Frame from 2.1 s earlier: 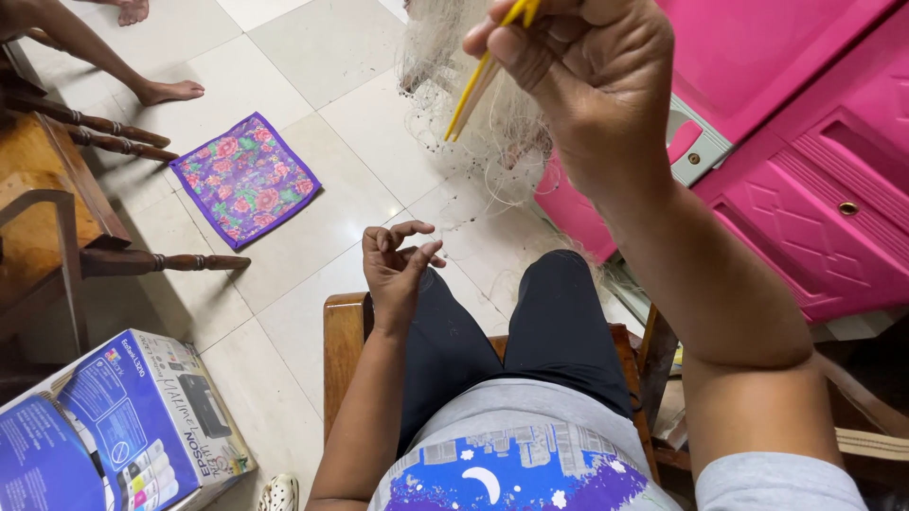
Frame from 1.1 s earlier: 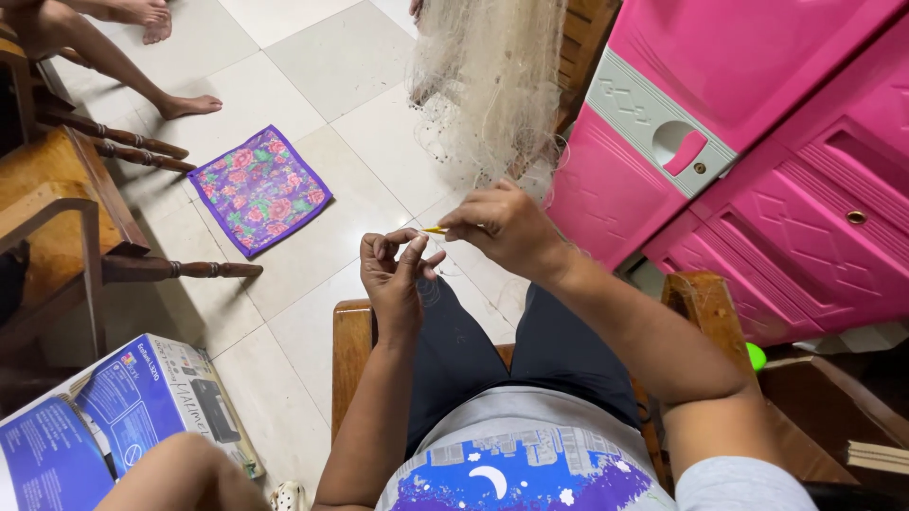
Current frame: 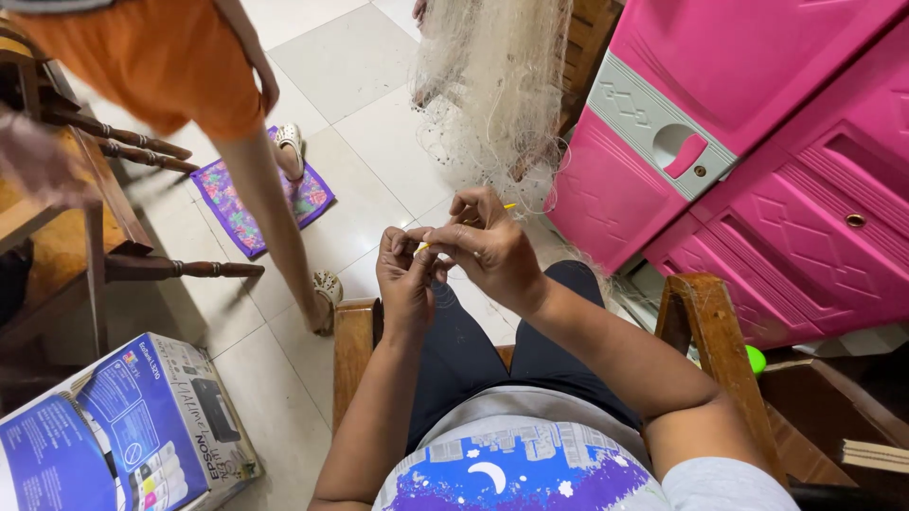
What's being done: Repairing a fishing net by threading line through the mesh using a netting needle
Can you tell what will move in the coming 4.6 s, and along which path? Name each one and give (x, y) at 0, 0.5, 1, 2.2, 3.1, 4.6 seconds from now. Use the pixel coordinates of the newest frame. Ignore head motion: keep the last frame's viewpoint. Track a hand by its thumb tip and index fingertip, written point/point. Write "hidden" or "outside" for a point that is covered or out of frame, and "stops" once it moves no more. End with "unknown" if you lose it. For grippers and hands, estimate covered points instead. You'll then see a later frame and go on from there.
yellow netting needle: (466, 227) (496, 302) (521, 281) (507, 292) (502, 290) (514, 285)
left hand: (433, 242)/(403, 251) (439, 239)/(407, 249) (458, 259)/(415, 260) (458, 256)/(418, 256) (460, 233)/(425, 243) (436, 239)/(407, 256)
right hand: (435, 239)/(431, 237) (497, 289)/(491, 275) (484, 280)/(476, 275) (482, 287)/(469, 282) (481, 279)/(471, 277) (511, 294)/(485, 295)

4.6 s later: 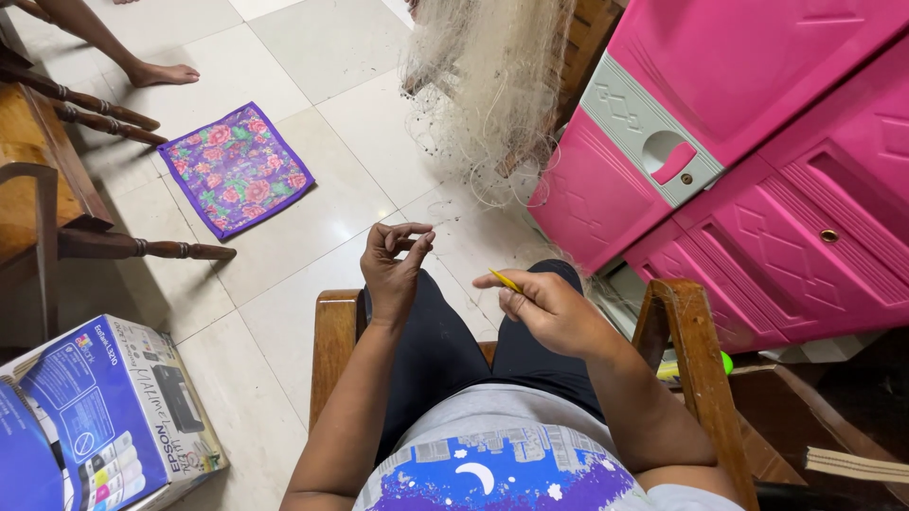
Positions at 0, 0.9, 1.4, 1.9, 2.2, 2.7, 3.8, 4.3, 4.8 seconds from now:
yellow netting needle: (508, 282) (476, 254) (464, 251) (464, 249) (467, 235) (481, 224) (472, 230) stops
left hand: (430, 231)/(399, 247) (440, 249)/(411, 256) (437, 247)/(424, 260) (410, 231)/(434, 259) (422, 233)/(438, 260) (471, 257)/(437, 265) (463, 248)/(434, 272) (465, 248)/(435, 270) (470, 249)/(437, 265)
right hand: (505, 291)/(479, 291) (471, 263)/(465, 240) (458, 259)/(468, 248) (459, 255)/(471, 242) (456, 238)/(462, 232) (479, 219)/(485, 201) (485, 200)/(485, 206) (479, 200)/(495, 192) (481, 227)/(462, 211)

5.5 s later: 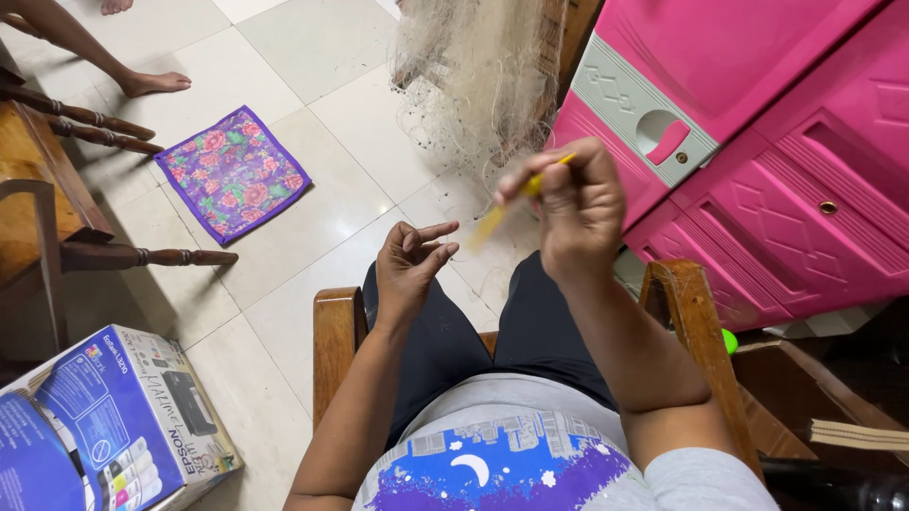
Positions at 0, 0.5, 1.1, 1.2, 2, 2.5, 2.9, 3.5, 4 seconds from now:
yellow netting needle: (514, 200) (519, 286) (531, 239) (507, 253) (496, 223) (498, 220) (491, 224) (511, 273) (503, 304)
left hand: (458, 244)/(415, 252) (429, 242)/(399, 248) (454, 239)/(415, 247) (449, 230)/(412, 246) (428, 226)/(408, 248) (428, 228)/(408, 250) (435, 229)/(415, 250) (439, 224)/(422, 249) (429, 222)/(415, 243)
right hand: (557, 166)/(539, 168) (511, 296)/(499, 289) (492, 243)/(479, 245) (478, 251)/(460, 252) (469, 223)/(464, 218) (470, 219)/(473, 218) (464, 227)/(470, 225) (534, 287)/(530, 276) (485, 320)/(475, 301)

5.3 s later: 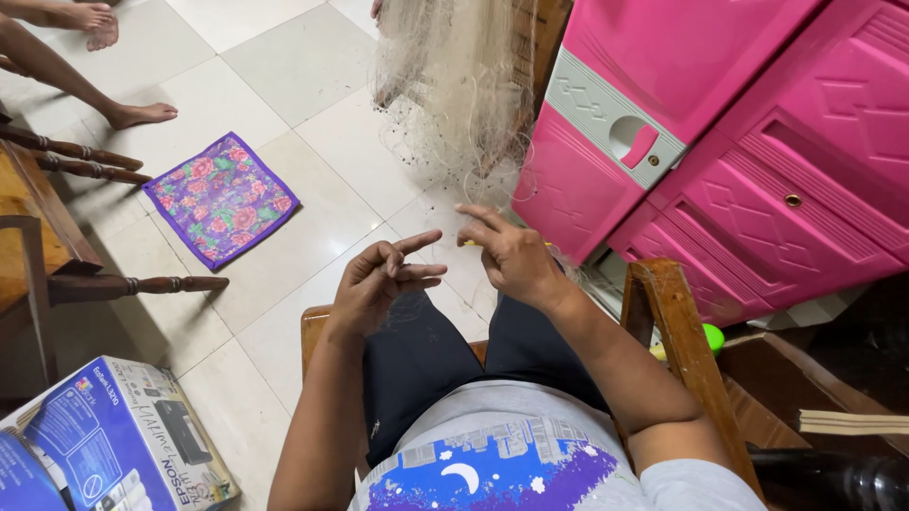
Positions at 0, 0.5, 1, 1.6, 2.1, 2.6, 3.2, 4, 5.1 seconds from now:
yellow netting needle: (476, 243) (523, 271) (503, 271) (525, 247) (522, 207) (531, 211) (449, 188) (416, 190) (462, 220)
translucent white fishing net: (452, 97) (457, 92) (459, 77) (456, 72) (452, 75) (454, 80) (456, 75) (469, 50) (466, 82)
left hand: (398, 265)/(388, 278) (379, 293)/(403, 227) (335, 247)/(446, 191) (336, 246)/(443, 183) (362, 255)/(455, 187) (365, 266)/(455, 187) (365, 272)/(445, 182) (426, 249)/(453, 199) (393, 274)/(432, 226)
right hand: (489, 247)/(459, 243) (503, 275)/(465, 267) (511, 274)/(468, 257) (524, 256)/(492, 228) (536, 219)/(518, 207) (514, 217)/(509, 216) (458, 197)/(465, 192) (425, 200)/(419, 203) (460, 213)/(458, 197)

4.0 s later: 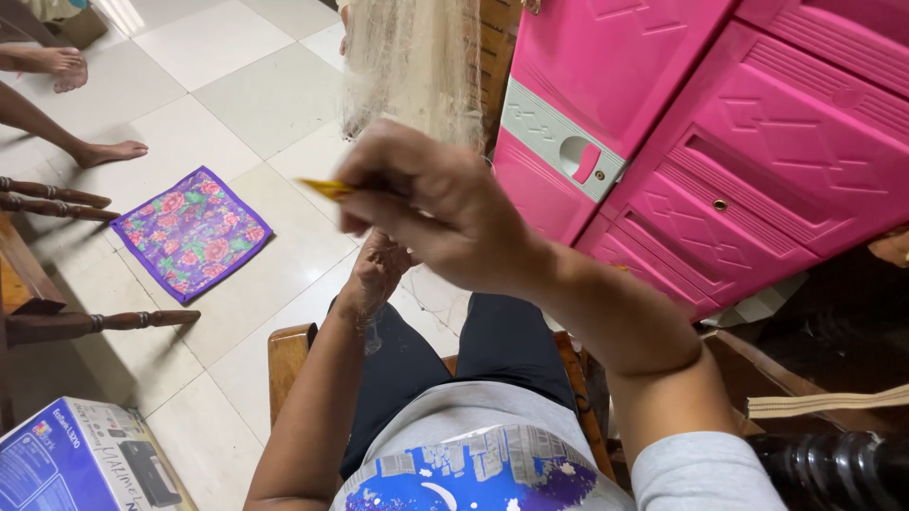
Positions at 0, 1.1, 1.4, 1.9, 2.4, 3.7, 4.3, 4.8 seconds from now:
yellow netting needle: (341, 189) (415, 229) (423, 204) (405, 200) (392, 183) (496, 160) (472, 310) (442, 317)
translucent white fishing net: (412, 78) (410, 106) (411, 98) (412, 99) (415, 92) (413, 116) stops
left hand: (382, 259)/(408, 213) (350, 282)/(389, 238) (356, 284)/(390, 237) (354, 286)/(395, 222) (338, 284)/(390, 206) (303, 284)/(389, 222) (315, 304)/(388, 256) (313, 285)/(398, 269)
right hand: (351, 198)/(343, 200) (412, 223)/(410, 209) (423, 191)/(425, 189) (409, 223)/(413, 225) (384, 208)/(381, 209) (459, 183)/(452, 186) (433, 332)/(436, 336) (400, 330)/(384, 323)

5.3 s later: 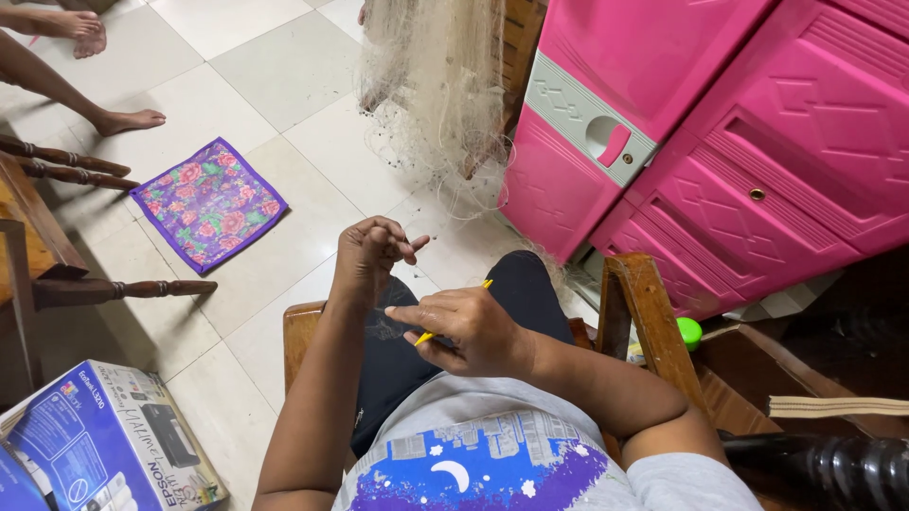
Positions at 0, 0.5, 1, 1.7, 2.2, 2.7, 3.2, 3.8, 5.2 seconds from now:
yellow netting needle: (452, 314) (452, 294) (424, 214) (418, 220) (412, 215) (465, 158) (491, 110) (480, 56) (445, 200)
left hand: (393, 227)/(401, 234) (392, 229)/(392, 231) (388, 225)/(391, 226) (391, 226)/(398, 223) (408, 219)/(416, 210) (369, 237)/(401, 206) (363, 234)/(396, 210) (411, 222)/(417, 213) (419, 206)/(428, 211)
right hand: (409, 333)/(387, 318) (442, 297)/(404, 281) (421, 212)/(418, 211) (409, 224)/(416, 214) (416, 214)/(428, 216) (473, 159)/(486, 150) (500, 104)/(517, 98) outside/(469, 21) (445, 198)/(441, 197)

